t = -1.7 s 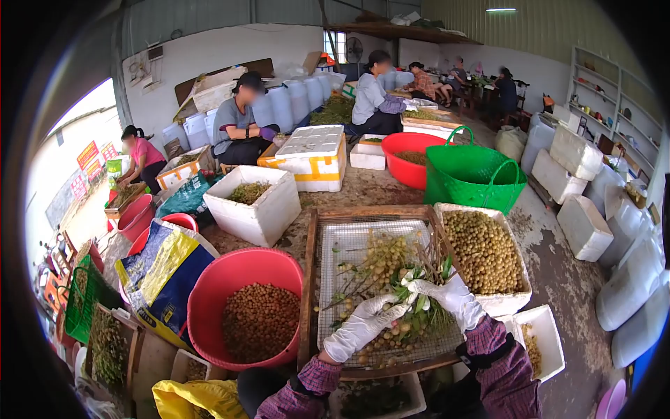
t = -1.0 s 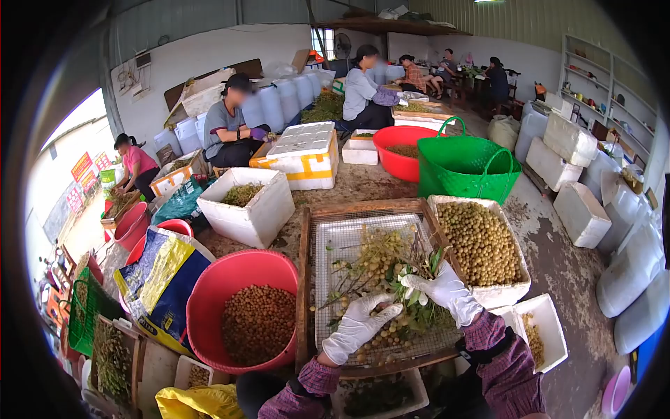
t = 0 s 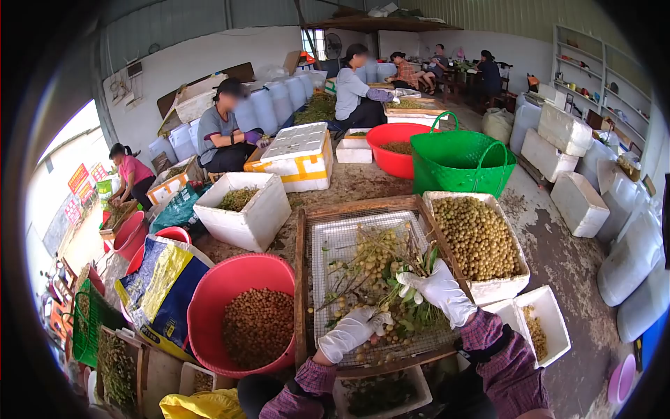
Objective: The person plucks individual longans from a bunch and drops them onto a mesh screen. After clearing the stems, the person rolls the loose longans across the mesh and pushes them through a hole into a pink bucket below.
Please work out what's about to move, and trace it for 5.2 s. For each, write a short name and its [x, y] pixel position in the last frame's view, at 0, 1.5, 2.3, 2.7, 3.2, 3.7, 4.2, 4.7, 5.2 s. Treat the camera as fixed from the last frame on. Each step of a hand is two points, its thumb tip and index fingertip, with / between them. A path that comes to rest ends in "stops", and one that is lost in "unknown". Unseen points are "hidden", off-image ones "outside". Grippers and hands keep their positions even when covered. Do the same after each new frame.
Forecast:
bundle of leafy longan branches: [421, 283] [501, 237] [431, 267] [416, 280] [417, 284] [421, 292] [440, 277] [450, 268] [447, 265]
left hand: [388, 317]/[386, 324] [393, 297]/[395, 292] [374, 276]/[376, 275] [382, 293]/[393, 289] [387, 302]/[388, 298] [386, 311]/[380, 284] [380, 308]/[374, 292] [383, 303]/[383, 302] [392, 308]/[390, 304]
right hand: [400, 278]/[403, 273] [494, 222]/[494, 216] [414, 277]/[428, 268] [395, 295]/[410, 282] [399, 298]/[412, 281] [399, 299]/[407, 274] [416, 277]/[417, 260] [432, 266]/[443, 246] [431, 268]/[442, 250]

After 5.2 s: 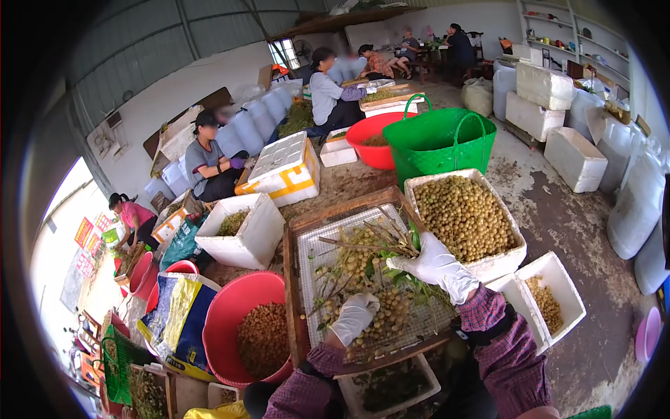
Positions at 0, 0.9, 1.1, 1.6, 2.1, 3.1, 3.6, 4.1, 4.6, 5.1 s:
bundle of leafy longan branches: [408, 257] [381, 287] [379, 288] [391, 271] [394, 268] [373, 291] [388, 270] [394, 263] [376, 264] outside
left hand: [375, 305]/[374, 301] [349, 298]/[350, 294] [345, 299]/[346, 296] [335, 349]/[330, 343] [363, 325]/[355, 320] [352, 315]/[350, 305] [347, 302]/[337, 300] [355, 288]/[354, 287] [168, 396]/[175, 387] outside
right hand: [389, 263]/[404, 241] [362, 294]/[378, 278] [363, 295]/[370, 280] [379, 279]/[390, 268] [386, 276]/[395, 266] [359, 311]/[377, 291] [379, 282]/[391, 268] [385, 271]/[398, 262] [355, 255]/[360, 239] unknown

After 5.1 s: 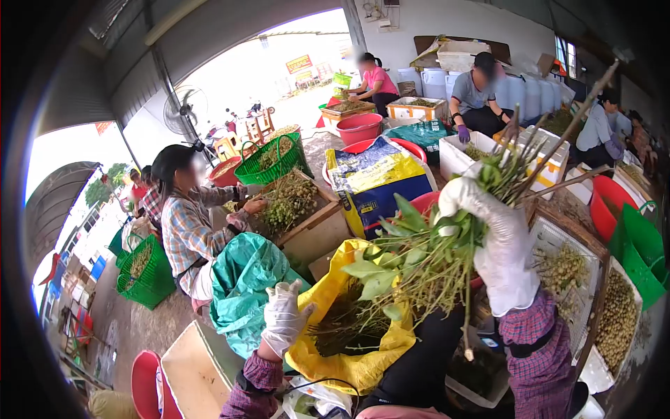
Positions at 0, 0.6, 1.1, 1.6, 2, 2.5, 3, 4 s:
bundle of leafy longan branches: [461, 225] [357, 306] [338, 312] hidden hidden hidden hidden hidden
bunch of thin longan twigs: hidden hidden hidden [571, 265] [572, 263] [593, 252] [587, 267] [573, 283]
yellow woven sack: [351, 319] [342, 314] [338, 300] [442, 247] stops
left hand: [311, 303]/[300, 287] [293, 303]/[294, 304] [286, 294]/[282, 294] [475, 233]/[477, 239] [559, 236]/[563, 242] [557, 270]/[559, 247] [529, 261]/[530, 262] [551, 266]/[551, 263]
right hand: [463, 189]/[456, 183] [341, 337]/[333, 316] [335, 322]/[329, 306] [535, 271]/[535, 266] [546, 282]/[547, 267] [596, 250]/[595, 245] [584, 290]/[582, 279] [544, 279]/[544, 274]

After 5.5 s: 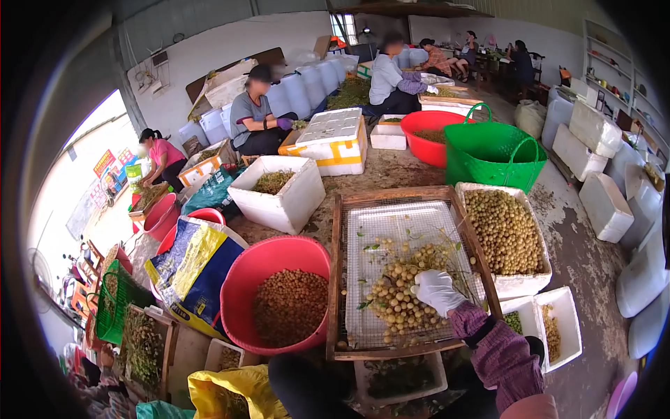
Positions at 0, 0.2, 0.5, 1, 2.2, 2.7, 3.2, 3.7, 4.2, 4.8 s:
bunch of thin longan twigs: hidden [443, 269] [434, 286] [445, 274] [446, 272] [436, 274] [437, 274] [455, 262] [444, 241] [457, 227]

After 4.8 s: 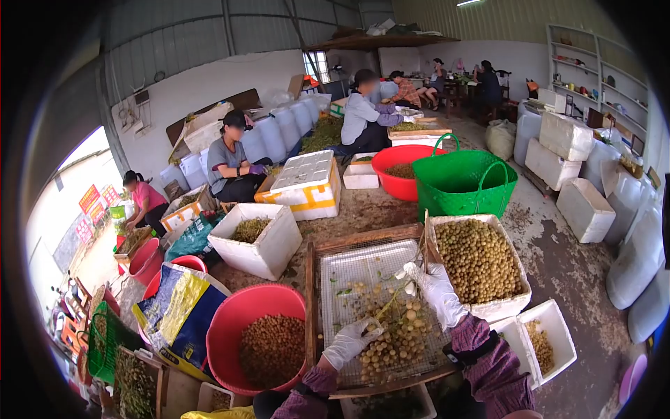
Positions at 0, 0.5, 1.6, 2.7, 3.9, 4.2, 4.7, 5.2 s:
bunch of thin longan twigs: [417, 270] [432, 260] [410, 277] [409, 275] [424, 270] [439, 260] [398, 289] [403, 293]
left hand: [380, 330]/[377, 323] [377, 333]/[374, 312] [398, 310]/[392, 300] [384, 312]/[384, 302] [397, 309]/[399, 298] [389, 314]/[388, 300] [407, 303]/[398, 281] [389, 312]/[384, 294]
right hand: [408, 265]/[403, 276] [427, 250]/[419, 262] [395, 279]/[389, 278] [400, 281]/[389, 279] [418, 268]/[404, 267] [443, 252]/[431, 245] [415, 272]/[400, 268] [438, 253]/[410, 247]

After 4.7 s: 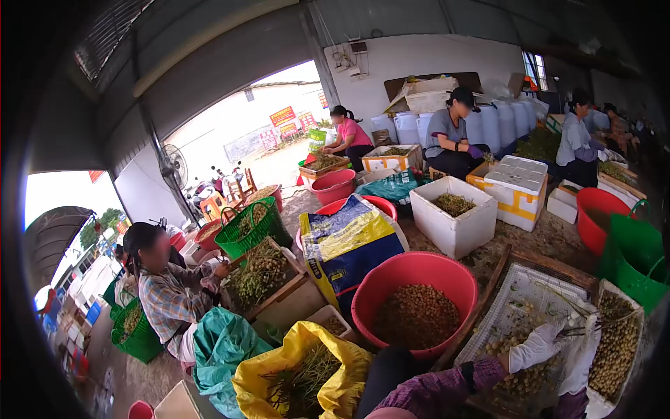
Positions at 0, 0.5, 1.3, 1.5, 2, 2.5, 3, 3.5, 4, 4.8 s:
bunch of thin longan twigs: [571, 325] [568, 331] [622, 318] [627, 314] [630, 316] [616, 317] [622, 324] [632, 332] [589, 325] [587, 323]
left hand: [565, 342]/[571, 319] [541, 343]/[548, 325] [531, 352]/[528, 344] [534, 346]/[532, 339] [549, 348]/[555, 315] [575, 361]/[583, 347] [552, 360]/[549, 367] [523, 319]/[517, 331] [516, 357]/[524, 346] [547, 344]/[552, 330]
right hand: [594, 316]/[585, 307] [618, 308]/[603, 292] [647, 309]/[640, 297] [649, 311]/[644, 300] [651, 311]/[643, 299] [640, 309]/[629, 297] [644, 323]/[636, 313] unknown

